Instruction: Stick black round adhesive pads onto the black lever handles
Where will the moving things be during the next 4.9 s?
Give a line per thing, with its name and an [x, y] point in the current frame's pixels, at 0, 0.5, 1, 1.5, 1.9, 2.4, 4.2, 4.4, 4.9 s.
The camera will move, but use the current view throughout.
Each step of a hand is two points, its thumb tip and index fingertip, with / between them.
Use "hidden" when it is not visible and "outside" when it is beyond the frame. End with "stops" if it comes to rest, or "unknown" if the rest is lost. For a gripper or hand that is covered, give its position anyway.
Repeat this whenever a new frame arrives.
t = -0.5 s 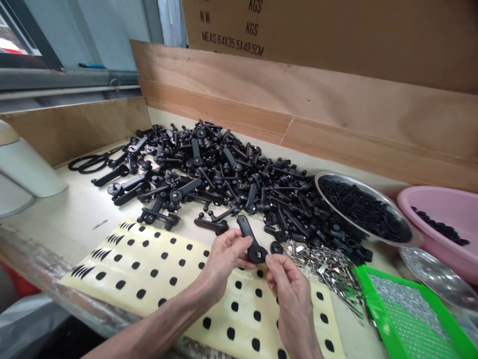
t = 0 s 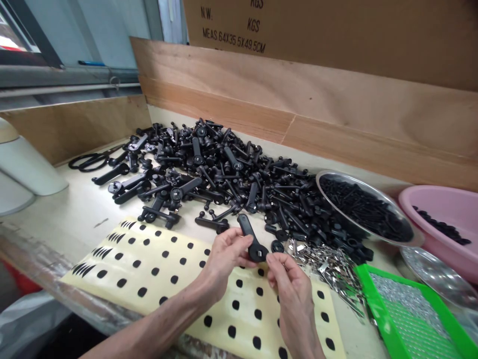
left hand: [256, 233]/[258, 241] [257, 233]/[257, 240] [255, 234]/[258, 240] [255, 234]/[258, 240] [262, 242]/[261, 238] [263, 247]/[262, 239] [153, 293]/[161, 278] [162, 290]/[166, 276] [166, 288]/[172, 268]

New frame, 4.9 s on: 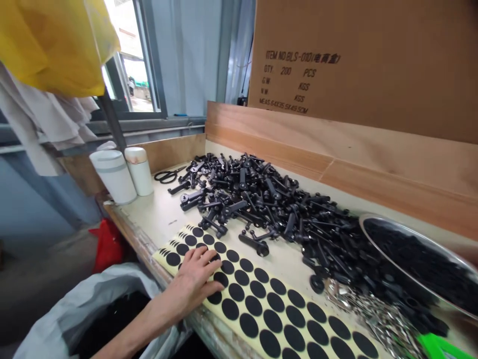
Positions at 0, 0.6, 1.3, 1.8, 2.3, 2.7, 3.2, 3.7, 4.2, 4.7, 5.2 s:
black lever handle: [254, 243] [254, 243] [254, 243] [254, 243] [254, 243] [254, 243] [264, 252] [280, 241] [268, 237] [271, 240] [271, 240]
black round adhesive pad: [197, 231] [197, 231] [197, 231] [192, 240] [200, 230] [240, 252] [256, 251] [271, 250] [286, 248] [277, 251] [277, 252]
left hand: [220, 283]/[225, 267] [197, 250]/[201, 238] [194, 249]/[200, 237] [192, 248]/[194, 243] [194, 228]/[194, 235] [238, 244]/[237, 256] [254, 243]/[258, 247] [284, 241]/[281, 233] [273, 233]/[278, 240] stops

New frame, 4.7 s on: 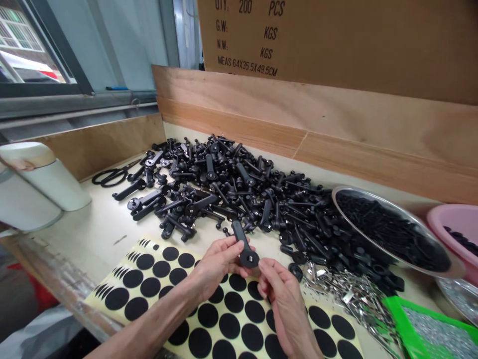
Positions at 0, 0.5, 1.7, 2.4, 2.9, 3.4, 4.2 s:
black lever handle: [243, 243] [243, 243] [245, 243] [247, 247] [253, 250] [241, 255] outside
black round adhesive pad: [250, 258] [250, 259] [253, 260] [255, 263] [260, 268] [247, 271] hidden
left hand: [248, 240]/[255, 244] [247, 241]/[253, 244] [254, 252]/[255, 244] [257, 264]/[254, 245] [259, 263]/[263, 249] [246, 262]/[251, 255] outside/[6, 355]
right hand: [261, 259]/[258, 271] [261, 258]/[258, 272] [262, 259]/[258, 270] [269, 271]/[261, 269] [272, 254]/[260, 261] [256, 270]/[249, 259] [185, 298]/[170, 290]

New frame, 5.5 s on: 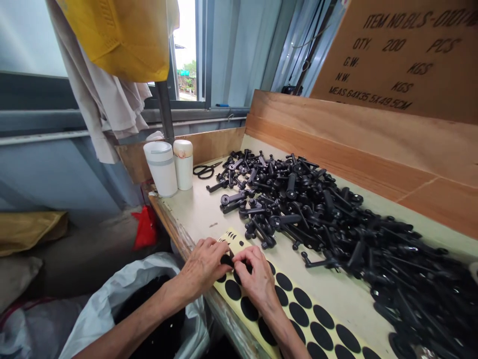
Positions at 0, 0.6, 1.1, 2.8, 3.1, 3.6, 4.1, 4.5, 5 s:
black lever handle: [232, 197] [232, 197] [232, 197] [232, 188] [330, 303] [355, 310] [326, 280] stops
black round adhesive pad: [227, 259] [234, 250] [236, 252] [362, 292] [367, 294] [376, 297] [385, 300] [342, 302] [335, 300]
left hand: [226, 267]/[229, 255] [232, 265]/[237, 255] [230, 265]/[233, 253] [240, 200]/[238, 191] [333, 328]/[339, 292] [370, 314]/[373, 319] [341, 285]/[342, 288] [343, 283]/[345, 288] [345, 284]/[342, 287]
right hand: [240, 260]/[235, 261] [248, 257]/[240, 252] [246, 264]/[235, 251] [378, 309]/[374, 307] [363, 306]/[377, 287] [389, 302]/[390, 291] [411, 315]/[400, 323] [368, 307]/[366, 329] [360, 307]/[352, 322]

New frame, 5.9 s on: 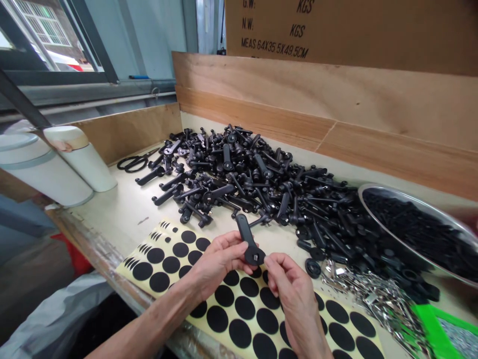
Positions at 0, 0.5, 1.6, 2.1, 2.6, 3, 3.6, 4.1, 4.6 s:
black lever handle: [249, 239] [249, 240] [249, 241] [246, 242] [242, 244] [162, 287] hidden hidden hidden
black round adhesive pad: [255, 256] [255, 257] [255, 259] [254, 256] [249, 262] [152, 321] hidden hidden hidden
black round adhesive pad: [155, 255] [155, 255] [155, 255] [155, 255] [155, 255] [155, 255] [155, 255] [151, 259] [148, 267]
left hand: [251, 243]/[257, 243] [251, 242]/[258, 243] [254, 245]/[259, 241] [256, 254]/[254, 241] [247, 251]/[250, 249] [160, 274]/[175, 284] [148, 272]/[157, 261] [149, 274]/[153, 266] [140, 279]/[142, 254]
right hand: [266, 256]/[264, 270] [267, 256]/[265, 271] [265, 260]/[265, 272] [272, 270]/[262, 257] [274, 251]/[258, 249] [218, 267]/[211, 264] [161, 258]/[160, 265] [156, 259]/[154, 264] [151, 267]/[149, 271]

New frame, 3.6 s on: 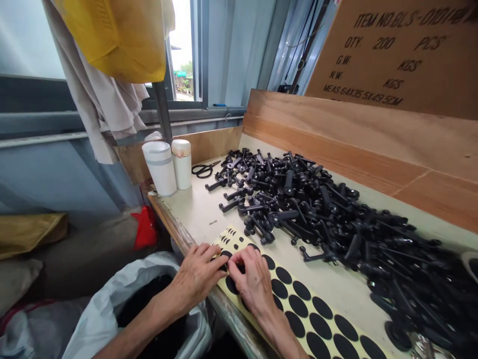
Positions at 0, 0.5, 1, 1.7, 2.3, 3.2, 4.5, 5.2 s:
black lever handle: [316, 256] [316, 256] [316, 256] [316, 256] [314, 251] [330, 271] stops
black round adhesive pad: [226, 256] [224, 258] [229, 264] [281, 271] [407, 291] [388, 294] [353, 293] [352, 293]
left hand: [225, 269]/[231, 261] [223, 271]/[226, 265] [223, 273]/[225, 251] [280, 264]/[275, 273] [324, 261]/[327, 263] [356, 268]/[352, 281] [360, 271]/[356, 279] [360, 270]/[358, 279]
right hand: [235, 260]/[234, 266] [233, 259]/[230, 263] [238, 266]/[234, 269] [297, 275]/[291, 279] [420, 312]/[414, 303] [416, 310]/[403, 315] [375, 302]/[373, 320] [374, 301]/[371, 322]

